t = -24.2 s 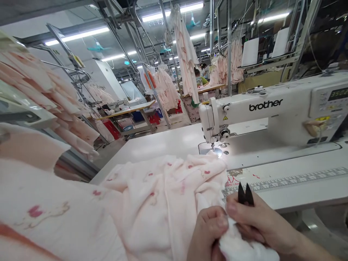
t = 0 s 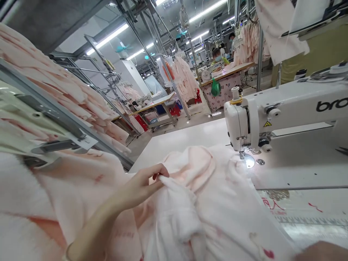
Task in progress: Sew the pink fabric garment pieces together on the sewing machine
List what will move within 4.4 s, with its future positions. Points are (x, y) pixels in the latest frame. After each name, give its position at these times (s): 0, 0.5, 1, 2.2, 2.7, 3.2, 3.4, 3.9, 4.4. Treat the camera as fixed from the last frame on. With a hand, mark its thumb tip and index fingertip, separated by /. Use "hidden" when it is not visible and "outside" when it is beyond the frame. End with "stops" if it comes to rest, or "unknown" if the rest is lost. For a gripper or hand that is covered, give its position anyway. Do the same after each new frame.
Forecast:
pink fleece garment: (190, 207) (187, 209) (193, 191) (203, 203) (197, 191) (188, 182) (188, 180) (188, 177) (191, 173)
left hand: (166, 178)/(168, 181) (164, 194)/(159, 199) (185, 145)/(181, 146) (203, 176)/(201, 170) (225, 163)/(224, 167) (223, 172)/(220, 178) (223, 173)/(220, 178) (224, 174)/(223, 176) (242, 197)/(238, 176)

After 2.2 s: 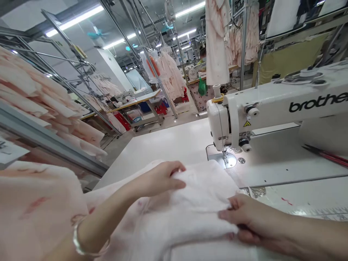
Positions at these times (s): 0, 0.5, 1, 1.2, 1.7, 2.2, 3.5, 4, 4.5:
pink fleece garment: (182, 214) (178, 198) (168, 189) (168, 187) (168, 184) (172, 179) (181, 161) (183, 157) (182, 158)
left hand: (183, 182)/(182, 176) (208, 165)/(208, 169) (206, 174)/(203, 181) (206, 175)/(203, 181) (208, 177)/(207, 179) (224, 200)/(221, 178) (224, 175)/(223, 164) (223, 174)/(224, 164) (223, 173)/(224, 161)
right hand: (220, 216)/(229, 226) (248, 204)/(248, 215) (244, 195)/(228, 198) (245, 190)/(228, 195) (235, 186)/(224, 187) (236, 182)/(227, 184) (225, 165)/(221, 166) (234, 160)/(228, 168) (234, 164)/(227, 169)

